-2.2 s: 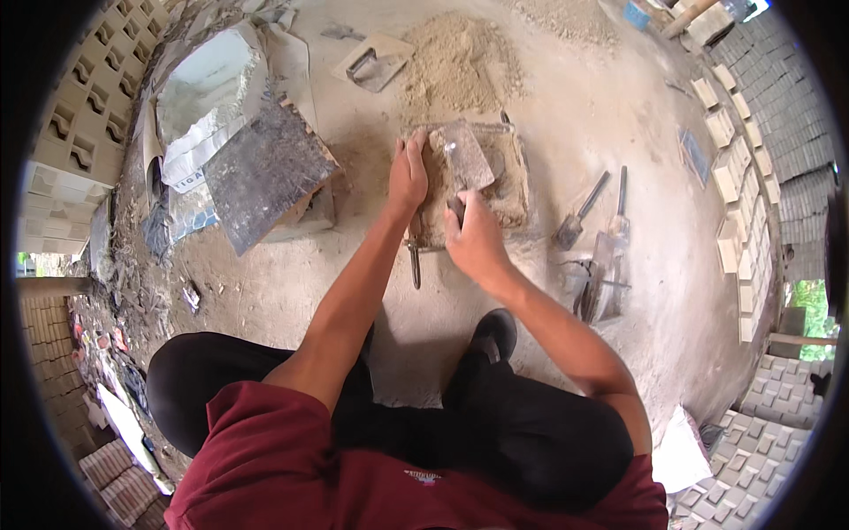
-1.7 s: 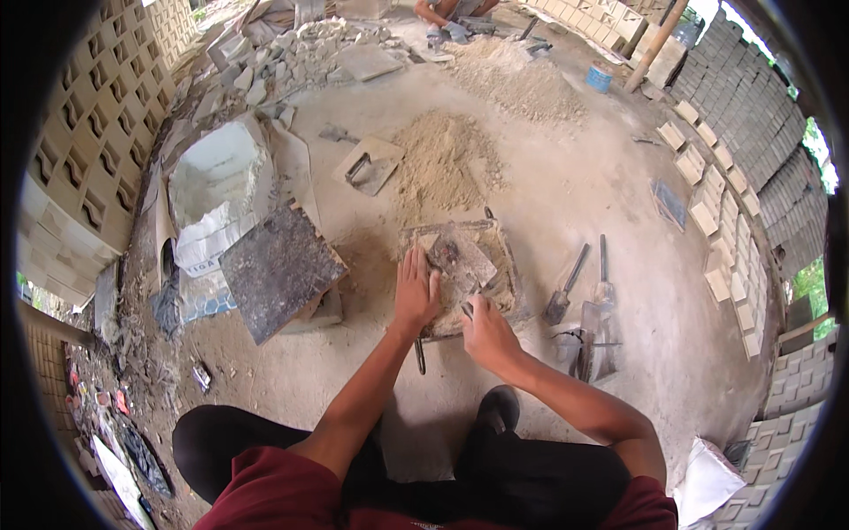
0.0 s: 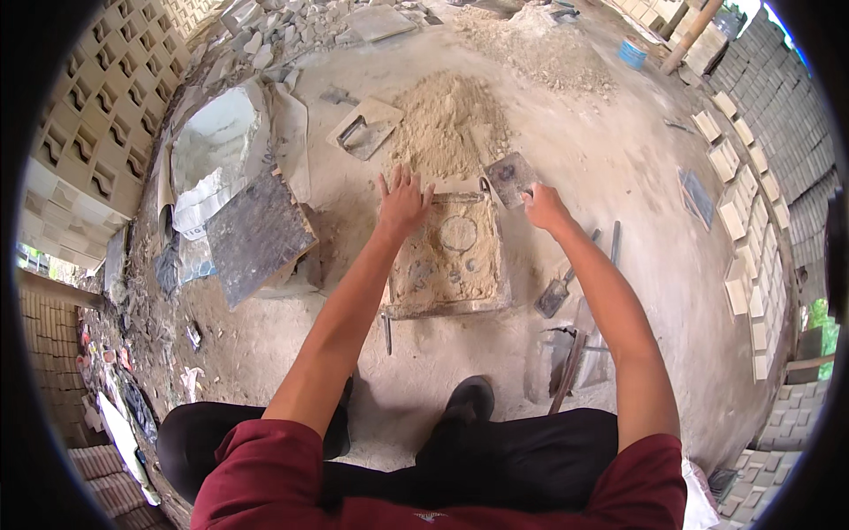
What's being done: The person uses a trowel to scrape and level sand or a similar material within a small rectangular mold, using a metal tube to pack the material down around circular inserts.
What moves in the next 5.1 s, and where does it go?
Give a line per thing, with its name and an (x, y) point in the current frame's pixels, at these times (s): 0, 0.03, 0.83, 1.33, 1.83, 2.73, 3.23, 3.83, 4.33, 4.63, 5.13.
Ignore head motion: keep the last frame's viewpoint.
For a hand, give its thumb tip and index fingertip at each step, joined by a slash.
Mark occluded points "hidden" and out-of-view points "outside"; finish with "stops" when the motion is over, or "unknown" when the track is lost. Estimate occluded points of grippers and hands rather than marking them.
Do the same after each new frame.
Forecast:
square-bladed metal trowel: (515, 184) (513, 184) (500, 178) (502, 180) (509, 177) (489, 206) (485, 237) (494, 246) (518, 230) (523, 223) (530, 213)
left hand: (432, 190)/(415, 176) (431, 190)/(415, 177) (436, 195)/(422, 191) (437, 193)/(423, 192) (438, 194)/(422, 197) (428, 184)/(429, 191) (436, 212)/(444, 199) (454, 247)/(448, 215) (459, 241)/(451, 204) (493, 280)/(495, 242) (456, 267)/(436, 228)
right hand: (525, 196)/(533, 196) (523, 195)/(532, 197) (501, 184)/(506, 190) (510, 183)/(515, 188) (517, 185)/(521, 186) (513, 220)/(517, 214) (509, 258)/(516, 248) (517, 275)/(522, 259) (538, 259)/(546, 249) (541, 242)/(550, 239) (547, 231)/(554, 232)

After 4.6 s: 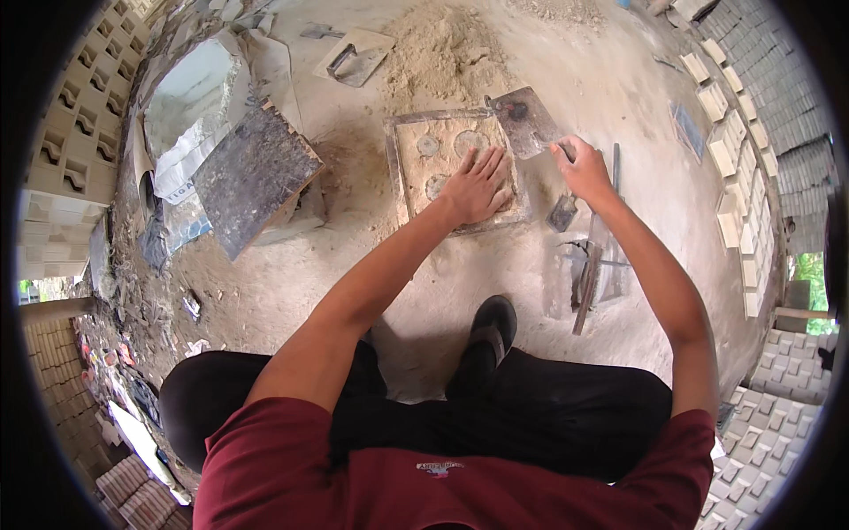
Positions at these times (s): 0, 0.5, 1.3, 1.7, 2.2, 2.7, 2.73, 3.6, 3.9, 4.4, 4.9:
square-bladed metal trowel: (535, 129) (538, 121) (561, 135) (560, 131) (559, 133) (543, 130) (543, 130) (545, 122) (535, 119) (526, 114) (526, 114)
left hand: (506, 189)/(503, 152) (466, 178)/(442, 140) (521, 162)/(514, 126) (497, 110)/(479, 83) (511, 214)/(507, 173) (402, 245)/(431, 212) (399, 245)/(427, 213) (467, 132)/(462, 97) (488, 116)/(465, 96) (459, 108)/(433, 112) (489, 94)/(458, 90)
right hand: (553, 147)/(559, 146) (555, 139)/(561, 141) (574, 154)/(580, 159) (573, 150)/(578, 154) (570, 149)/(579, 150) (558, 148)/(565, 146) (557, 148)/(564, 146) (546, 132)/(548, 139) (533, 125)/(533, 127) (572, 174)/(592, 173) (591, 152)/(605, 155)

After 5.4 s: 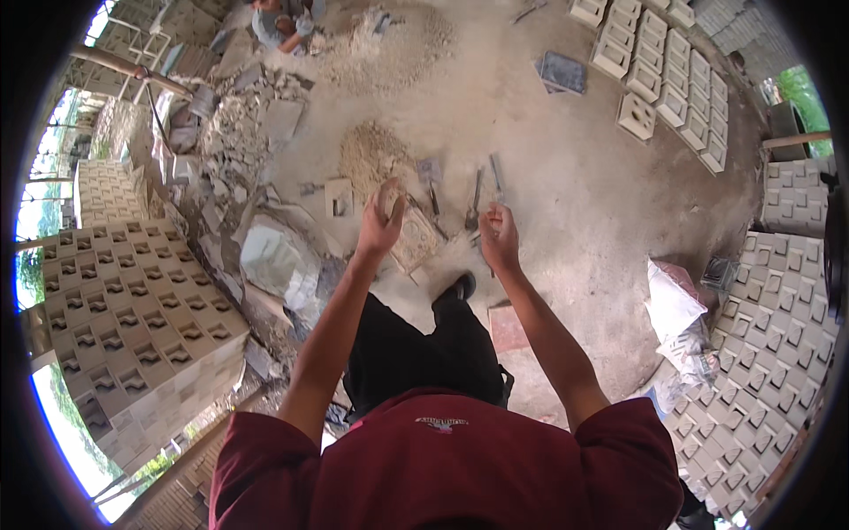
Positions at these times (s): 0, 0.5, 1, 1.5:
left hand: (399, 200)/(391, 183) (374, 175)/(377, 164) (408, 142)/(422, 133) (404, 186)/(412, 176)
right hand: (479, 217)/(487, 206) (493, 226)/(499, 221) (439, 217)/(448, 219) (438, 251)/(443, 256)

